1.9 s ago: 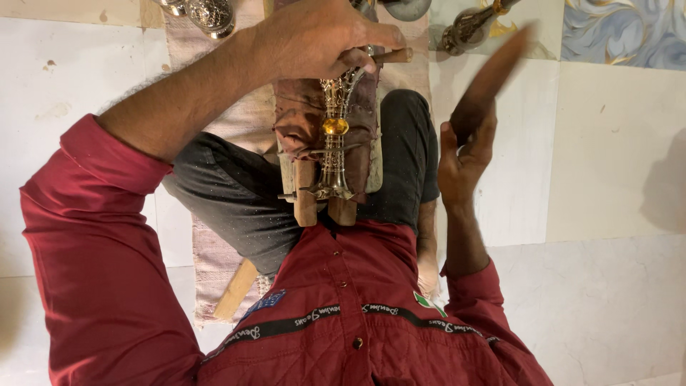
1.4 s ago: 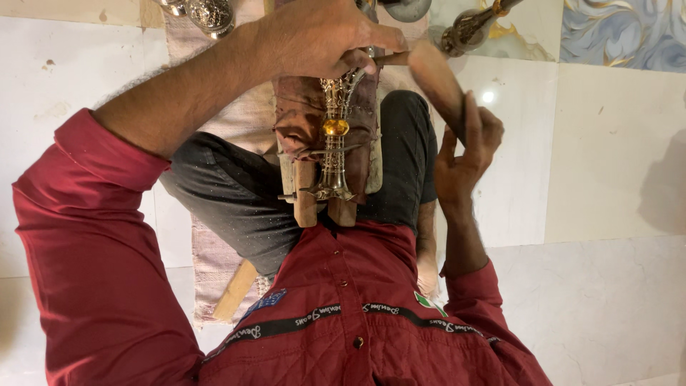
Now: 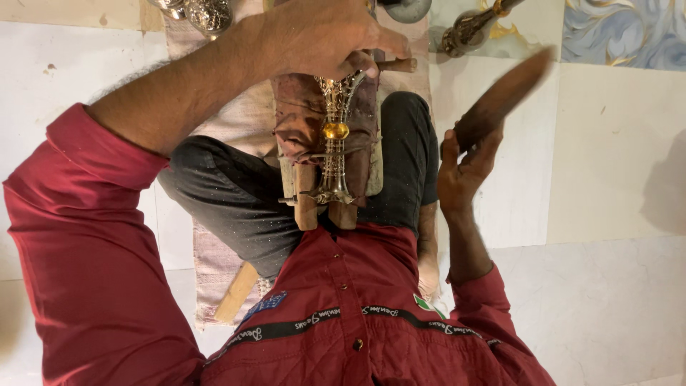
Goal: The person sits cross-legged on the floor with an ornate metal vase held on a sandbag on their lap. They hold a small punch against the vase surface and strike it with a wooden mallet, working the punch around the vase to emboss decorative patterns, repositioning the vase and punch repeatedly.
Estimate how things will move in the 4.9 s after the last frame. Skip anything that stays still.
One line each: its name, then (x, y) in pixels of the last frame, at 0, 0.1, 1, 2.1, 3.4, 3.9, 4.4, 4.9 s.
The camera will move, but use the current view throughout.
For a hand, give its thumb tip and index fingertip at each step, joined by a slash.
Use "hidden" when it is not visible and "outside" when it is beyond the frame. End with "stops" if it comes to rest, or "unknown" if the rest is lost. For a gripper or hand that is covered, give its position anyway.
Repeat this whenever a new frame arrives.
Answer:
flat wooden mallet: (497, 103) (445, 95) (399, 113) (488, 102) (495, 109) (441, 108) (404, 122) (450, 211)
small engraving punch: (392, 65) (390, 65) (391, 53) (393, 62) (395, 66) (397, 64) (294, 64) (200, 63)
left hand: (364, 70)/(409, 51) (360, 64)/(413, 48) (378, 67)/(418, 37) (377, 71)/(416, 46) (375, 72)/(421, 47) (379, 65)/(421, 48) (359, 26)/(362, 4) (218, 61)/(187, 40)
right hand: (455, 128)/(484, 99) (453, 130)/(474, 102) (397, 146)/(414, 106) (436, 131)/(468, 103) (441, 135)/(475, 107) (436, 140)/(458, 121) (404, 161)/(418, 125) (433, 206)/(436, 222)

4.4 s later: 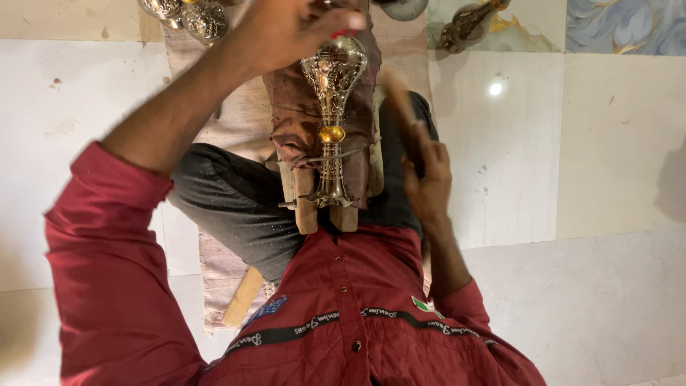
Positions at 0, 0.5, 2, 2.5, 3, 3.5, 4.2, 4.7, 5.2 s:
flat wooden mallet: (405, 120) (457, 208) (463, 121) (400, 67) (405, 47) (410, 41) (409, 47) (425, 45) (398, 69)
small engraving punch: (292, 67) (200, 70) (333, 40) (330, 47) (325, 52) (336, 47) (328, 49) (345, 41) (326, 49)
left hand: (355, 26)/(357, 4) (218, 68)/(186, 48) (344, 65)/(338, 28) (335, 64)/(332, 32) (335, 65)/(335, 29) (341, 65)/(339, 34) (340, 67)/(340, 31) (344, 64)/(348, 20) (327, 62)/(319, 33)
right hand: (407, 160)/(420, 123) (439, 204)/(442, 220) (444, 160)/(476, 136) (430, 106)/(429, 67) (463, 89)/(448, 43) (457, 86)/(450, 48) (451, 90)/(448, 52) (453, 94)/(456, 57) (439, 104)/(434, 69)

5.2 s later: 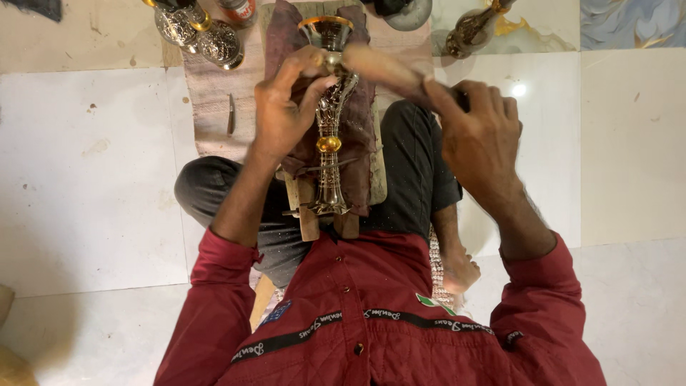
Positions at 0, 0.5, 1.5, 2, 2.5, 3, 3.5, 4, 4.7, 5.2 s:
flat wooden mallet: (402, 78) (419, 58) (413, 68) (391, 57) (413, 61) (418, 66) (388, 42) (381, 60) (393, 66) (382, 62)
small engraving punch: (330, 63) (318, 74) hidden hidden hidden (313, 75) (318, 82) hidden hidden hidden
left hand: (332, 75)/(323, 49) (331, 81)/(314, 56) (334, 85)/(326, 65) (336, 83)/(328, 63) (336, 80)/(329, 60) (330, 86)/(316, 60) (329, 88)/(314, 67) (331, 89)/(322, 80) (334, 89)/(326, 76) (335, 89)/(328, 74)
right hand: (445, 110)/(437, 76) (450, 78)/(426, 55) (452, 81)/(412, 59) (443, 77)/(413, 54) (444, 76)/(423, 52) (452, 85)/(422, 58) (451, 72)/(415, 48) (433, 70)/(394, 56) (424, 75)/(393, 54) (430, 75)/(396, 53)

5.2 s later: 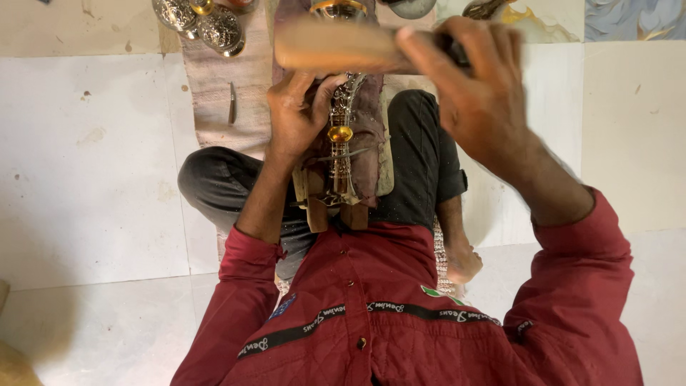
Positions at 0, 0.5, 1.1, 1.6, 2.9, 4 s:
flat wooden mallet: (391, 49) (417, 57) (425, 49) (389, 52) (429, 60) (389, 74)
left hand: (339, 78)/(333, 62) (337, 73)/(336, 61) (333, 87)/(315, 74) (330, 89)/(312, 75) (326, 89)/(319, 83) (324, 89)/(320, 79)
right hand: (439, 64)/(407, 40) (454, 76)/(433, 45) (464, 64)/(427, 43) (446, 57)/(403, 43) (436, 73)/(394, 60) (442, 76)/(401, 55)

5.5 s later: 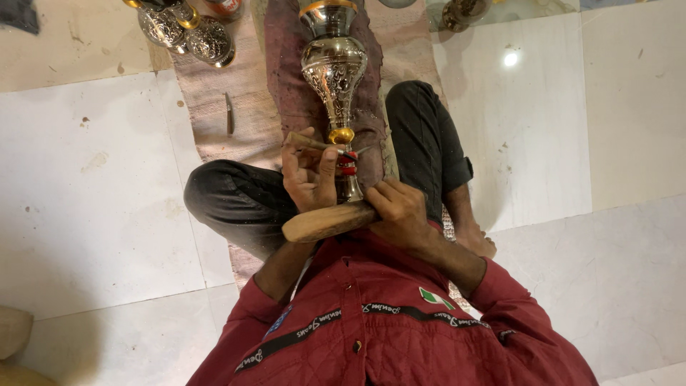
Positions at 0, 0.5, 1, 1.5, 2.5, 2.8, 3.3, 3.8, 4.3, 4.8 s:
flat wooden mallet: (348, 218) (337, 218) (441, 78) (415, 88) (446, 75) (493, 63) (448, 78) (486, 83) (424, 73) (487, 15)
small engraving punch: (313, 144) (315, 143) (342, 49) (372, 55) (371, 56) (377, 53) (375, 55) (381, 52) (349, 23) (352, 16)
left hand: (329, 151)/(309, 130) (328, 148)/(307, 128) (342, 74)/(336, 43) (361, 75)/(379, 35) (365, 74)/(385, 35) (361, 65)/(386, 37) (360, 68)/(390, 37) (367, 70)/(393, 35) (346, 47)/(351, 6) (351, 47)/outside
right hand: (371, 212)/(372, 199) (364, 208)/(361, 200) (430, 140)/(449, 102) (440, 125)/(443, 82) (464, 112)/(486, 78) (468, 112)/(489, 80) (468, 115)/(491, 82) (467, 119)/(491, 81) (454, 114)/(447, 71) (482, 55)/outside

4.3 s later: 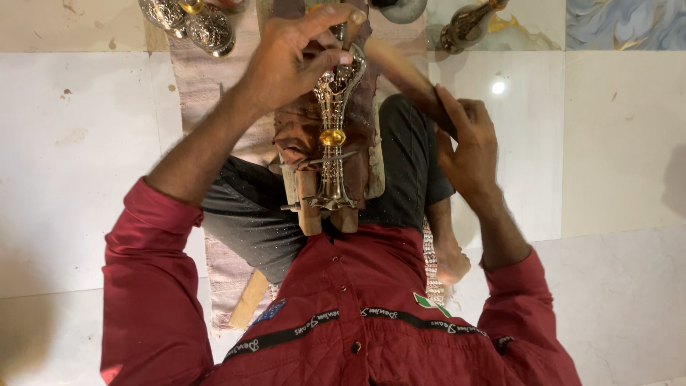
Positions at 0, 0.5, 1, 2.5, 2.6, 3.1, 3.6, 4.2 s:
flat wooden mallet: (418, 88) (482, 41) (443, 35) (442, 49) (434, 68) (395, 126) (463, 115) (464, 120)
small engraving punch: (352, 30) (355, 24) (359, 30) (365, 32) (368, 30) (388, 69) (390, 74) (389, 77)
left hand: (346, 53)/(355, 14) (351, 54)/(355, 4) (350, 54)/(360, 7) (352, 57)/(368, 12) (357, 56)/(373, 10) (369, 79)/(411, 51) (365, 84)/(406, 59) (363, 78)/(403, 61)
right hand: (443, 131)/(440, 89) (473, 77)/(480, 26) (475, 72)/(489, 19) (467, 104)/(474, 66) (454, 116)/(463, 75) (402, 156)/(415, 118) (425, 151)/(455, 122) (426, 153)/(457, 125)

